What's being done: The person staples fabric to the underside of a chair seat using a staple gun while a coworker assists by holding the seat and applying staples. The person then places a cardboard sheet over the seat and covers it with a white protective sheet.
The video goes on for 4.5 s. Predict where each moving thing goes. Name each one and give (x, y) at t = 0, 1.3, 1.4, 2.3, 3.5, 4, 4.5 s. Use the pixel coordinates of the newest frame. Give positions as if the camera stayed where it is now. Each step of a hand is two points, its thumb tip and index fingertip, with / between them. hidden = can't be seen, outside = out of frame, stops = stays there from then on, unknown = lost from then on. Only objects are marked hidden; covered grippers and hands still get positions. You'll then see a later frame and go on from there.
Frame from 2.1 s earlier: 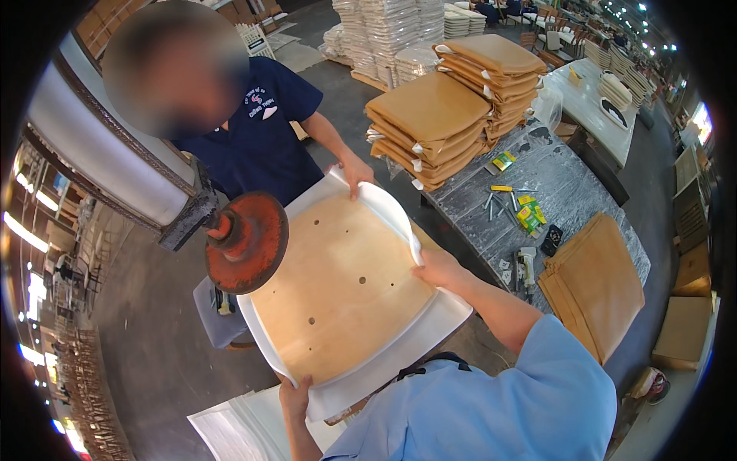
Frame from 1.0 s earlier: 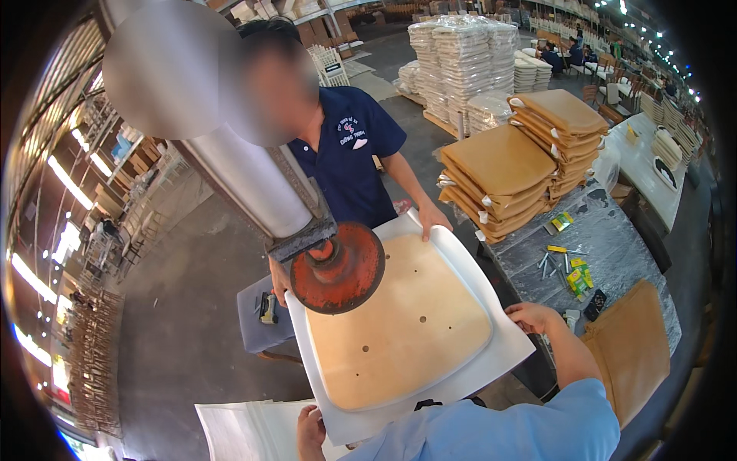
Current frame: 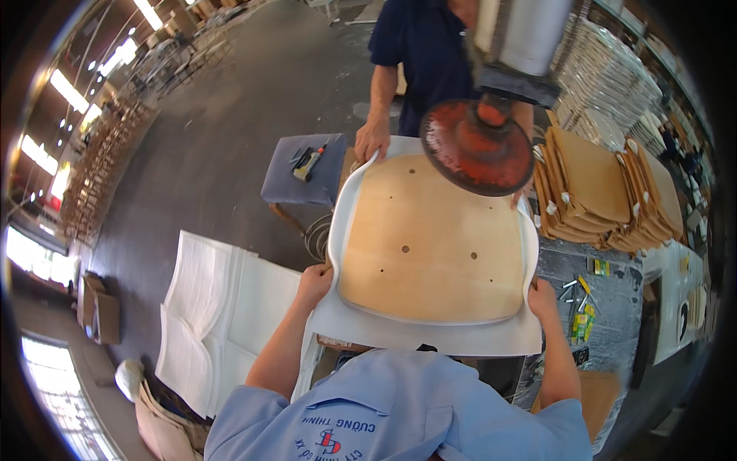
wooden chair seat with white foam padding: (435, 242) (441, 249) (441, 248) (445, 240) (448, 232) (436, 235) (436, 235)
tan fabric seat cover: hidden hidden hidden (534, 236) (534, 236) (418, 316) (410, 323)
left hand: (338, 262)/(337, 268) (331, 253)/(334, 265) (331, 252)/(335, 264) (328, 242)/(324, 258) (401, 260)/(405, 236) (407, 346)/(413, 348) (486, 339)/(491, 341)
right hand: (530, 281)/(530, 279) (528, 278)/(526, 288) (528, 277)/(526, 288) (522, 275)/(526, 281) (470, 267)/(477, 250) (531, 297)/(528, 292) (510, 315)/(509, 318)

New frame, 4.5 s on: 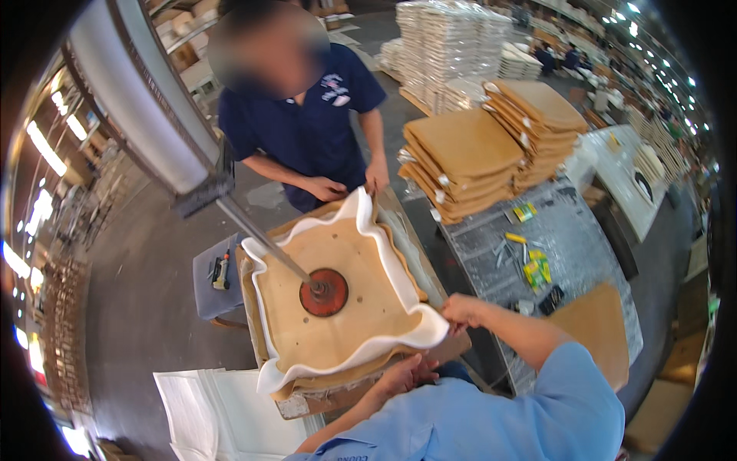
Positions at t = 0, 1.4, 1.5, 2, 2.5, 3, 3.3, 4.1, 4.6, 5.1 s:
tan fabric seat cover: (346, 376) (361, 369) (362, 369) (373, 363) (361, 370) (360, 369) (350, 374) (351, 372) (342, 374) (361, 366)
left hand: (420, 354)/(431, 351) (420, 316)/(433, 327) (421, 316)/(435, 329) (329, 384)/(333, 383) (271, 361)/(264, 363) (290, 368)/(295, 387) (289, 376)/(288, 386) (273, 371)/(281, 381) (321, 392)/(315, 376) (318, 383)/(305, 379)
right hand: (433, 322)/(436, 323) (427, 323)/(441, 328) (429, 322)/(436, 328) (437, 309)/(447, 319) (438, 317)/(444, 328) (326, 394)/(326, 396) (292, 387)/(286, 384) (272, 378)/(276, 376) (335, 383)/(337, 374) (339, 380)/(340, 380)

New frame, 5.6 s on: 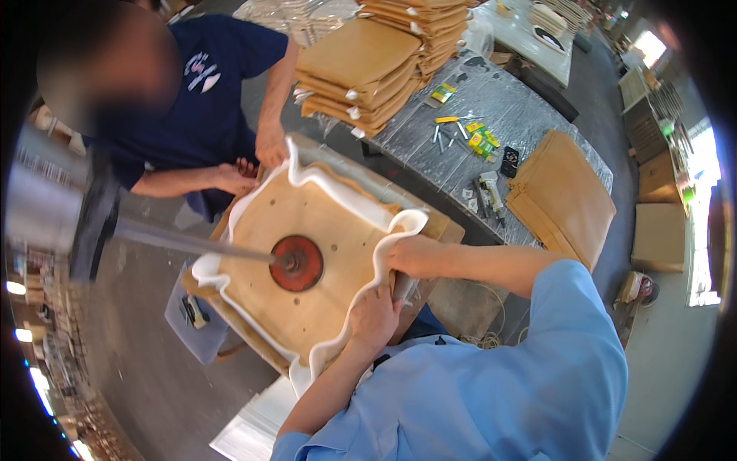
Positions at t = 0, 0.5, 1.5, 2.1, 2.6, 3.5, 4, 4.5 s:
gray pneumatic staple gun: (489, 196) (489, 196) (485, 194) (494, 191) (499, 205) (454, 180) (465, 177) (462, 184)
strip of metal staples: hidden hidden (498, 149) (498, 149) (498, 149) (440, 147) (468, 168) (468, 172)
left hand: (402, 302)/(385, 295) (388, 317)/(377, 314) (389, 308)/(378, 294) (427, 253)/(426, 239) (482, 206)/(491, 214) (462, 185)/(455, 184) (480, 188)/(463, 180) (469, 190)/(461, 186)
right hand: (400, 271)/(395, 269) (406, 279)/(403, 277) (489, 206)/(492, 201) (492, 196)/(500, 189) (509, 195)/(499, 196) (441, 156)/(445, 158) (481, 171)/(482, 172) (472, 177)/(473, 175)

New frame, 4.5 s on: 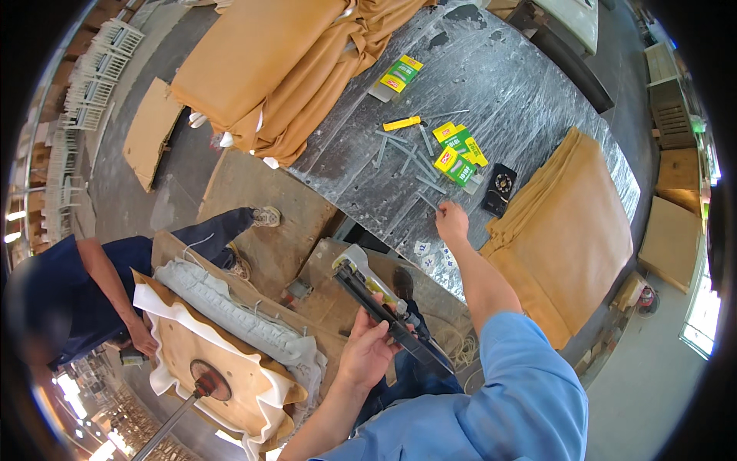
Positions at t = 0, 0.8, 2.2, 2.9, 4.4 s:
gray pneumatic staple gun: (378, 302) (357, 386) (448, 426) outside (321, 393)
left hand: (382, 322)/(381, 295) (393, 410)/(380, 367) outside/(407, 453) outside (282, 380)/(280, 374)
right hand: (436, 211)/(439, 205) (389, 423)/(387, 415) (497, 418)/(454, 419) outside (304, 403)/(310, 395)

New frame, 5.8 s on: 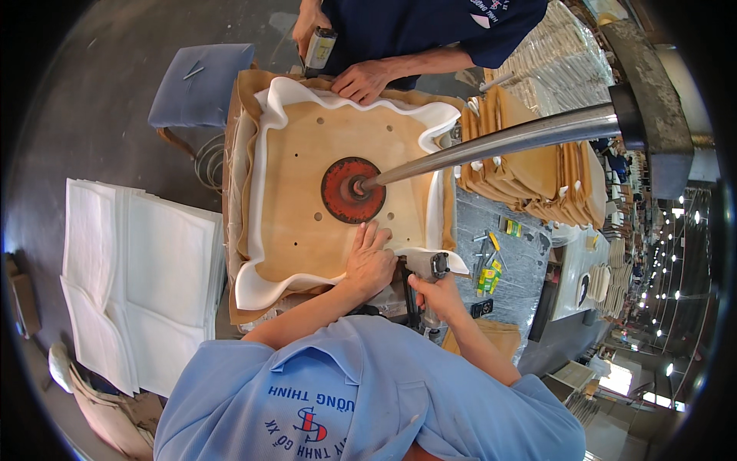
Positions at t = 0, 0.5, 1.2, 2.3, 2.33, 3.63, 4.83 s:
tan fabric seat cover: (363, 282) (365, 282) (365, 282) (341, 279) (343, 280) (317, 286) (331, 272)
gray pneumatic staple gun: (424, 279) (423, 277) (421, 272) (421, 281) (419, 284) (349, 294) (418, 299)
left hand: (396, 261)/(389, 259) (396, 262)/(389, 259) (360, 327)/(356, 317) (328, 282)/(317, 278) (328, 280)/(318, 276) (327, 269)/(323, 265) (391, 266)/(381, 257)
right hand: (409, 277)/(413, 276) (408, 274)/(411, 273) (402, 270)/(408, 269) (402, 275)/(411, 272) (399, 278)/(408, 275) (328, 288)/(339, 285) (405, 288)/(406, 285)

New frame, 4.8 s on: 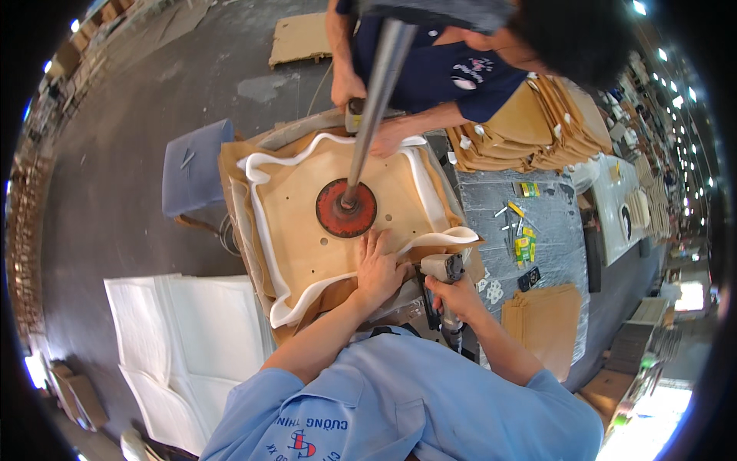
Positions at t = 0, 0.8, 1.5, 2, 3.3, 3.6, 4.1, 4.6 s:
gray pneumatic staple gun: (442, 285) (437, 262) (430, 267) (429, 272) (420, 276) (415, 278) (413, 282) (410, 284)
left hand: (409, 264)/(398, 259) (408, 265)/(403, 262) (405, 267)/(399, 267) (399, 270)/(394, 269) (387, 277)/(379, 274) (388, 276)/(384, 274) (381, 279)/(376, 273) (376, 282)/(371, 275)
right hand: (425, 278)/(428, 276) (420, 264)/(427, 265) (415, 270)/(422, 269) (413, 276)/(421, 277) (405, 280)/(415, 286) (399, 285)/(409, 287) (397, 287)/(405, 289) (392, 290)/(401, 291)

